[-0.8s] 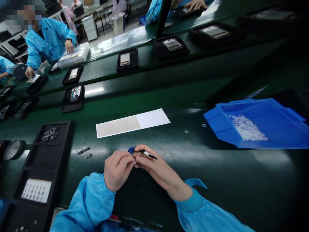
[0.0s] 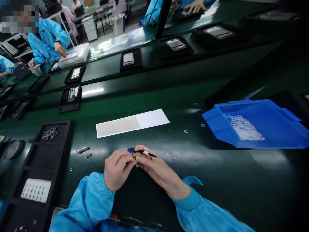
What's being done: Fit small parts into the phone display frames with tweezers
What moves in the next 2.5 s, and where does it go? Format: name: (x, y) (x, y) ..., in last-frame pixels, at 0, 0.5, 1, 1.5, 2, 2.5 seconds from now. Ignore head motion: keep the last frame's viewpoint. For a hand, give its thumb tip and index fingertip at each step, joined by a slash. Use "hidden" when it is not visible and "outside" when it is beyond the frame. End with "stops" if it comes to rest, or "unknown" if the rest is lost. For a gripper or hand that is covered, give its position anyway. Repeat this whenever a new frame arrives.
left hand: (133, 159)/(134, 162) (132, 160)/(132, 165) (131, 159)/(130, 163) (130, 161)/(133, 164) (125, 155)/(124, 160) (120, 150)/(123, 152)

